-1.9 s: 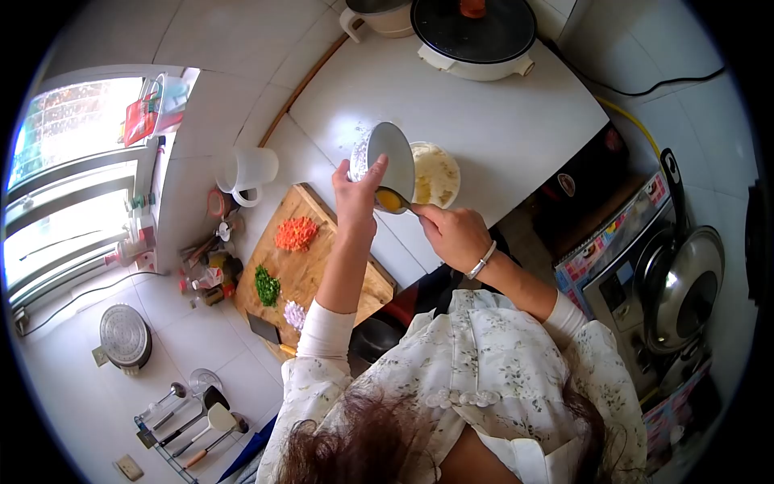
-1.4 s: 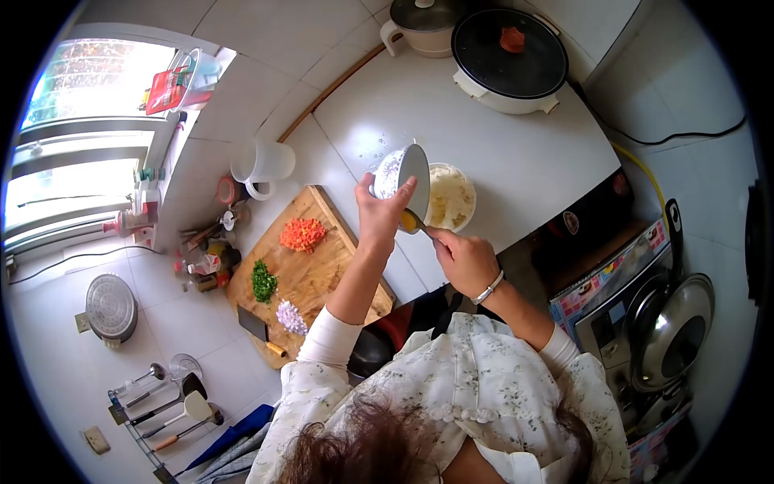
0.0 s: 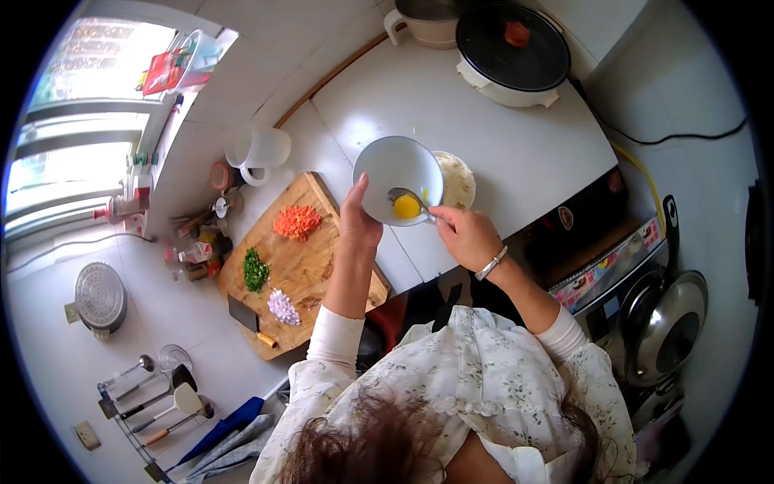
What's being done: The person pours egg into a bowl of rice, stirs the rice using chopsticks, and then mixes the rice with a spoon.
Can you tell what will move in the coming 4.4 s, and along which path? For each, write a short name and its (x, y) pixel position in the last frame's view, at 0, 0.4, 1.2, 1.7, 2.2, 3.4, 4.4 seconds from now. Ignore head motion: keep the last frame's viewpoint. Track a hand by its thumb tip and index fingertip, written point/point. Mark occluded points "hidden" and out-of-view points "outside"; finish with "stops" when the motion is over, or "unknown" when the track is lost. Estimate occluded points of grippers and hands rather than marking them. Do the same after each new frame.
pale blue egg bowl: (398, 180) (365, 186) (335, 134) (324, 134) stops
metal spoon: (415, 201) (378, 164) (343, 130) (334, 138) hidden (339, 138) (339, 138)
black chopstick with gold band: hidden hidden hidden hidden hidden (275, 301) (447, 189)
black chopstick with gold band: hidden hidden hidden hidden hidden (276, 314) (451, 196)
left hand: (363, 174)/(375, 168) (342, 203)/(348, 185) (329, 156)/(324, 160) (307, 157)/(315, 161) (265, 300)/(270, 287) (259, 298)/(266, 285) (421, 215)/(421, 218)
right hand: (440, 221)/(434, 211) (408, 192)/(383, 173) (345, 144)/(330, 139) (328, 158)/(316, 143) (201, 226)/(190, 210) (305, 265)/(303, 267) (440, 187)/(442, 188)

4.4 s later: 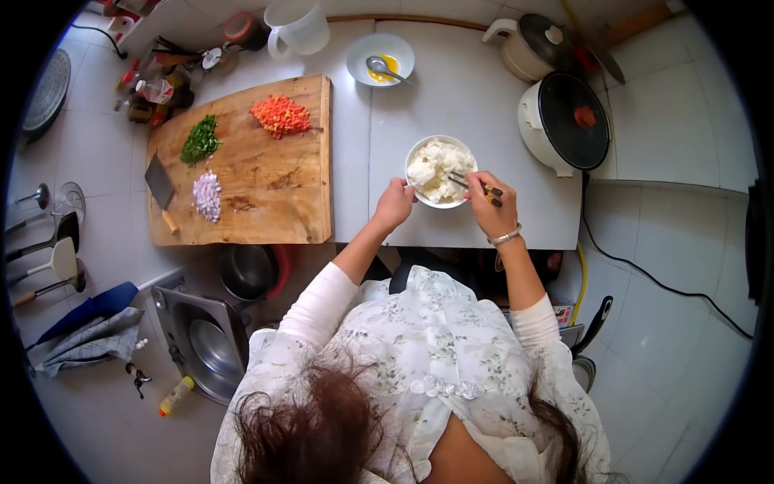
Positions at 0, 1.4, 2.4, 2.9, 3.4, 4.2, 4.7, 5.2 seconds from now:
black chopstick with gold band: (475, 183) (474, 183) (459, 191) (468, 180) (471, 182) (462, 177) (460, 173) (466, 178)
black chopstick with gold band: (474, 190) (474, 190) (460, 198) (468, 187) stops
right hand: (472, 177)/(469, 179) (470, 179)/(468, 182) (458, 189)/(454, 190) (459, 175)/(457, 174) (465, 179)/(462, 179) (453, 173)/(452, 177) stops

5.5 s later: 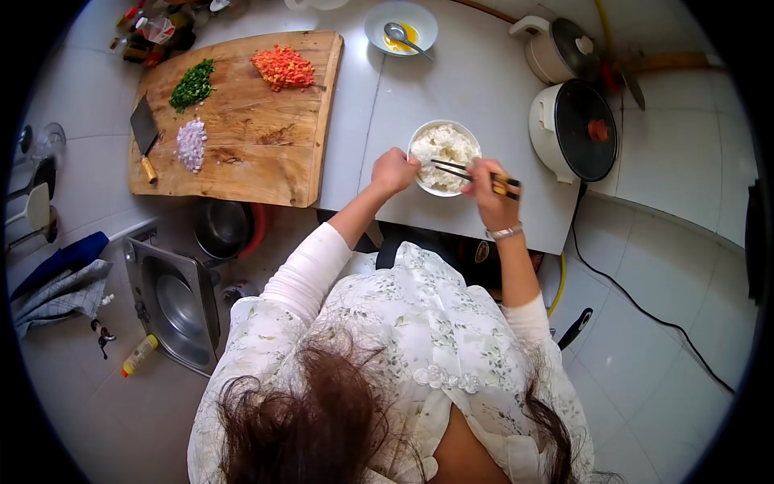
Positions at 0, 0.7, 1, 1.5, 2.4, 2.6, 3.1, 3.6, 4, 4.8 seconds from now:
black chopstick with gold band: (475, 171) (484, 174) (474, 170) (483, 170) (486, 175) (465, 182) (494, 174) (497, 182) (480, 175) (471, 172)
black chopstick with gold band: (476, 181) (482, 182) (473, 178) (482, 180) (485, 185) (464, 188) (491, 183) (493, 190) (477, 183) (469, 180)
right hand: (476, 163)/(470, 167) (480, 164)/(475, 170) (468, 162)/(466, 170) (479, 161)/(475, 168) (483, 168)/(479, 172) (462, 175)/(460, 174) (491, 162)/(483, 169) (497, 173)/(490, 179) (477, 162)/(470, 168) (467, 165)/(463, 166)

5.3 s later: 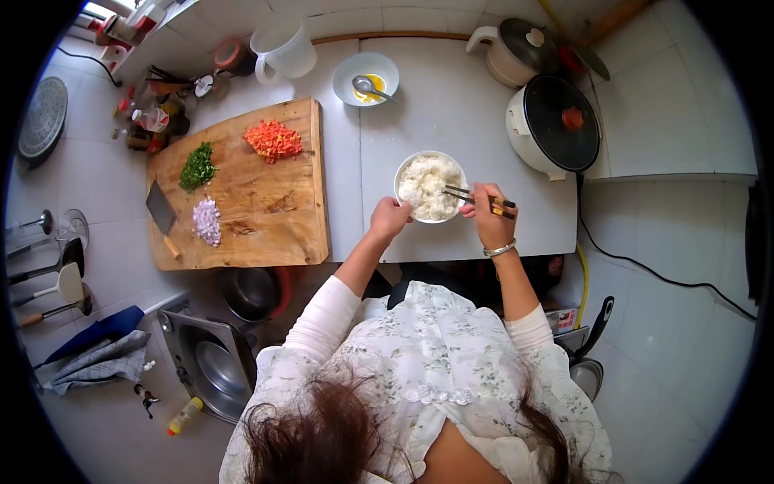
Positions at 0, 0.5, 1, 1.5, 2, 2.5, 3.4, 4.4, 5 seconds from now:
black chopstick with gold band: (480, 196) (473, 196) (461, 198) (476, 194) (460, 209) (466, 210) (475, 201) (462, 203) (472, 194)
black chopstick with gold band: (479, 204) (474, 206) (461, 203) (474, 201) (433, 213) (408, 204) (412, 190) (463, 210) (472, 204)
left hand: (407, 206)/(403, 211) (395, 198)/(395, 206) (398, 192)/(395, 200) (395, 162)/(389, 160) (434, 209)/(431, 208) (415, 198)/(412, 203) (420, 187)/(416, 189) (392, 183)/(382, 175) (405, 190)/(397, 195)
right hand: (476, 185)/(470, 193) (469, 190)/(465, 193) (460, 194)/(458, 192) (473, 192)/(474, 191) (458, 208)/(458, 202) (464, 200)/(465, 204) (475, 191)/(477, 201) (460, 203)/(458, 198) (464, 191)/(461, 190)

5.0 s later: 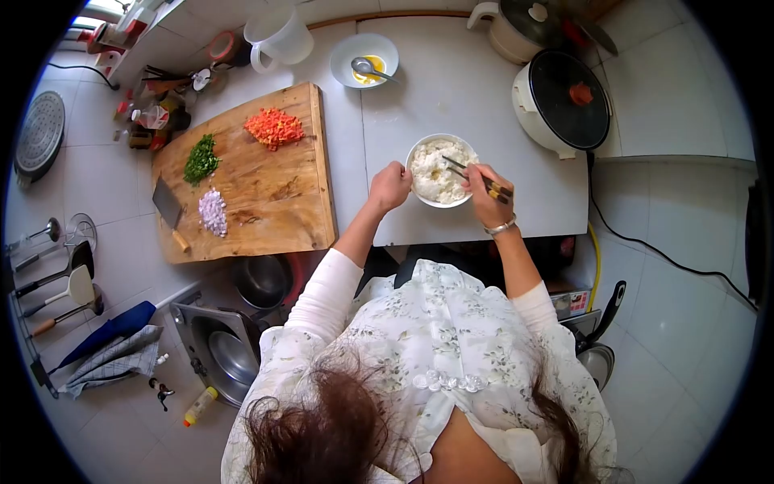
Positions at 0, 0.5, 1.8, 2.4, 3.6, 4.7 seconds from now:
black chopstick with gold band: (478, 173) (495, 184) (476, 178) (477, 177) (502, 188) (485, 169)
black chopstick with gold band: (478, 184) (492, 193) (477, 186) (476, 185) (502, 200) (487, 179)
right hand: (469, 170)/(467, 169) (492, 175)/(486, 179) (469, 173)/(466, 175) (464, 171)/(463, 172) (498, 183)/(493, 185) (474, 160)/(474, 164)

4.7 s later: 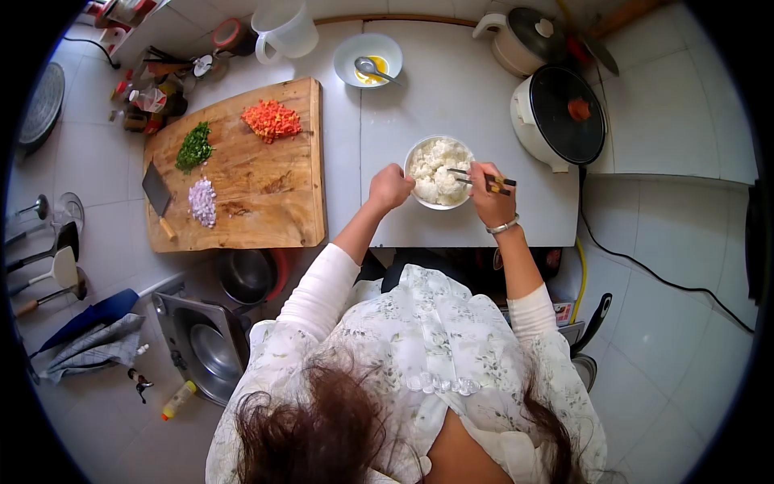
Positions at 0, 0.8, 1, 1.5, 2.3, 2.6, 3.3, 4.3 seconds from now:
black chopstick with gold band: (481, 177) (505, 186) (506, 185) (492, 177) (482, 171) (470, 173) (451, 180) (463, 178)
black chopstick with gold band: (483, 186) (503, 196) (505, 192) (496, 189) (482, 181) (470, 181) (448, 188) (467, 188)
right hand: (472, 167)/(471, 170) (504, 175)/(493, 181) (511, 172)/(497, 180) (493, 170)/(486, 173) (471, 166)/(469, 169) (457, 168)/(457, 169) (446, 175)/(444, 175) (454, 171)/(454, 174)

